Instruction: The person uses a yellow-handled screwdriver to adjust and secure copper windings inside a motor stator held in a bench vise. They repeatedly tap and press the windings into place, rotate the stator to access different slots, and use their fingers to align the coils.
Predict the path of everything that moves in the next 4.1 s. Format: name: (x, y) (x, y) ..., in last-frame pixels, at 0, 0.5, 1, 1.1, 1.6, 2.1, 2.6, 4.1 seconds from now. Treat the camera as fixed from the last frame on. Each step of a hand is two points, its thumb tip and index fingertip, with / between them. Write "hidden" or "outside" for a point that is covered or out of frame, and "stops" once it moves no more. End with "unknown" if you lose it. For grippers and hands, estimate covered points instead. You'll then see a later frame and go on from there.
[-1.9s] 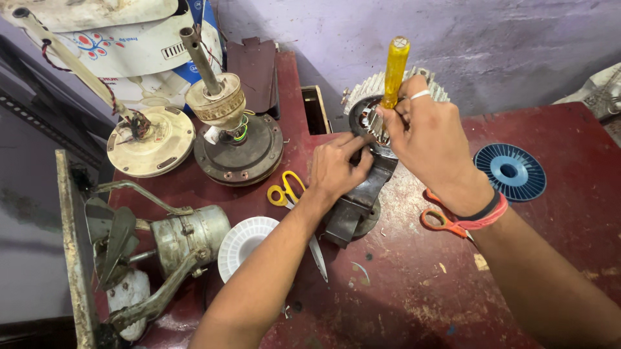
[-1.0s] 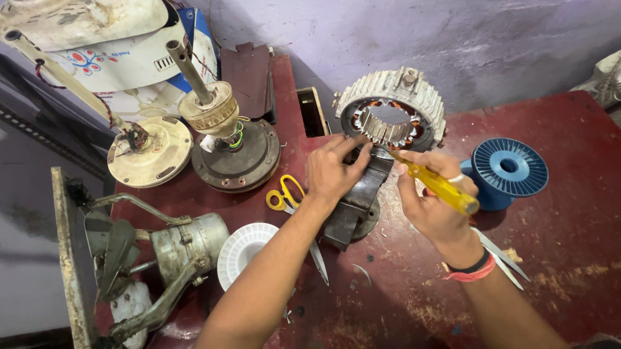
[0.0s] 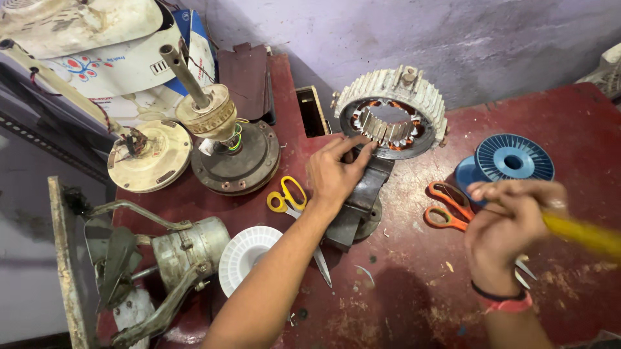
yellow-handled screwdriver: (558, 225) (453, 112) (454, 114) (454, 115) (454, 117) (453, 116) (456, 123) (455, 148)
left hand: (371, 146)/(364, 141) (369, 145)/(364, 140) (369, 149)/(368, 140) (369, 149)/(368, 141) (369, 154)/(372, 143) (367, 154)/(371, 143) (356, 155)/(362, 149) (369, 205)/(339, 151)
right hand: (503, 195)/(520, 190) (431, 116)/(401, 108) (433, 121)/(399, 113) (433, 121)/(397, 114) (432, 117)/(399, 114) (428, 119)/(398, 110) (423, 123)/(402, 117) (425, 154)/(416, 152)

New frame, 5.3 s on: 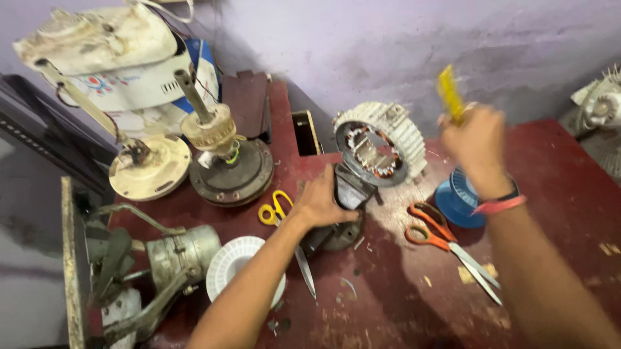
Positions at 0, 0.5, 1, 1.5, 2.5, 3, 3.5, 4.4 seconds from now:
yellow-handled screwdriver: (452, 101) (440, 206) (446, 176) (356, 245) (434, 287) hidden hidden (428, 287)
ribbed motor stator with copper windings: (378, 143) (378, 144) (384, 154) (371, 166) stops
dark metal bench vise: (343, 207) (342, 208) (343, 205) (370, 224) stops
left hand: (357, 217)/(330, 166) (358, 218)/(333, 174) (349, 218)/(339, 163) (323, 168)/(313, 153) (316, 161)/(322, 146) (317, 155)/(338, 154) stops
right hand: (443, 120)/(454, 126) (412, 167)/(414, 177) (437, 185)/(449, 207) (340, 251)/(351, 276) (423, 277)/(442, 283) (369, 206)/(377, 205) (374, 201)/(373, 200) (379, 200)/(415, 157)

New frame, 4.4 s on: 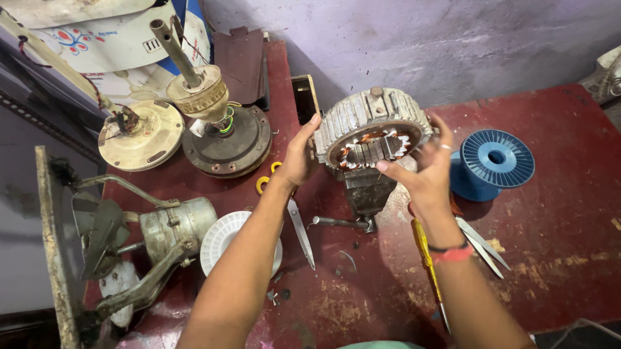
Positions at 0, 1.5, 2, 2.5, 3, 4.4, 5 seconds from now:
yellow-handled screwdriver: (428, 260) (428, 260) (443, 235) (489, 221) (482, 215) (463, 197) (484, 237)
left hand: (315, 117)/(343, 119) (370, 172)/(358, 141) (373, 175)/(360, 143) (374, 175)/(363, 143) (372, 175)/(361, 144) (376, 173)/(362, 142) (353, 189)/(350, 182)
right hand: (383, 169)/(426, 120) (423, 174)/(433, 152) (437, 239)/(439, 235) (470, 205)/(492, 205) (470, 198)/(489, 201) (484, 190)/(467, 187) (458, 224)/(480, 215)

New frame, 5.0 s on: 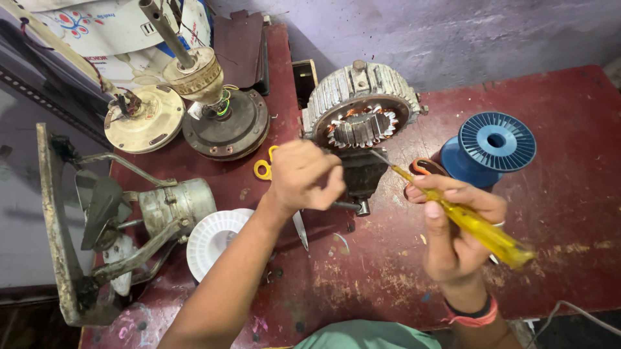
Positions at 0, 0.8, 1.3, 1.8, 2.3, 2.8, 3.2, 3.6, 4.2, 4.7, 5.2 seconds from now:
yellow-handled screwdriver: (456, 213) (389, 209) (391, 200) (340, 205) (321, 207) (318, 204) (420, 174) (436, 229) (429, 231) stops
left hand: (339, 169)/(336, 162) (348, 177)/(361, 150) (347, 178)/(362, 151) (348, 191)/(360, 152) (346, 189)/(358, 150) (345, 189)/(360, 152) (347, 182)/(362, 160) (317, 183)/(307, 169) (359, 158)/(346, 119) (356, 157)/(351, 130) (356, 157)/(352, 131)
right hand: (437, 202)/(459, 194) (375, 198)/(386, 192) (377, 192)/(387, 186) (356, 219)/(327, 194) (339, 220)/(317, 199) (336, 214)/(317, 197) (403, 180)/(406, 173) (425, 225)/(436, 223) (391, 153)/(403, 96) (371, 150)/(372, 114) (372, 155)/(375, 114)

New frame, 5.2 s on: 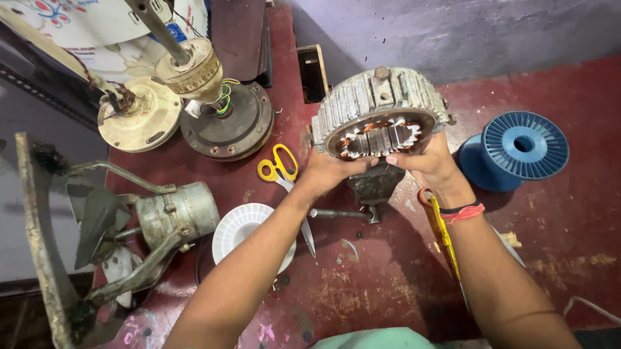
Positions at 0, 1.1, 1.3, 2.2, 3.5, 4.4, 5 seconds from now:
left hand: (373, 164)/(369, 133) (378, 160)/(369, 126) (379, 160)/(370, 127) (378, 161)/(369, 123) (363, 167)/(351, 108) (370, 202)/(407, 167) (383, 183)/(384, 166)
right hand: (391, 162)/(395, 115) (477, 329)/(478, 328) outside outside (492, 325)/(508, 273) (417, 214)/(422, 204) (395, 160)/(399, 153)

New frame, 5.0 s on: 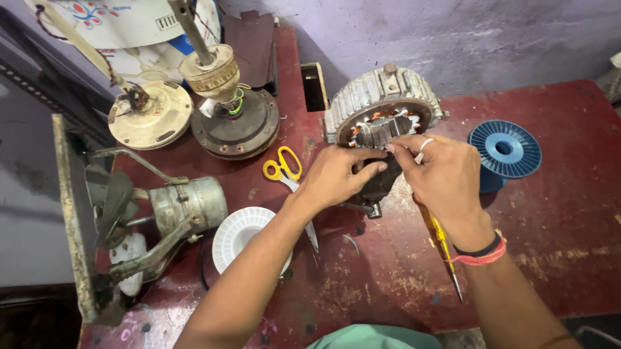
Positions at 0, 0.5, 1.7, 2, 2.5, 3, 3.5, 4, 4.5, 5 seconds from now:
left hand: (382, 169)/(382, 156) (373, 160)/(372, 158) (330, 92)/(355, 99) (332, 95)/(354, 101) (333, 98)/(351, 104) (331, 97)/(351, 101) stops
right hand: (394, 147)/(397, 140) (392, 153)/(397, 145) (386, 129)/(391, 124) (381, 128)/(389, 124) (374, 127)/(384, 124) (406, 159)/(406, 161) (399, 143)/(401, 154) (395, 143)/(397, 148) (396, 150)/(398, 152) (403, 157)/(401, 164)

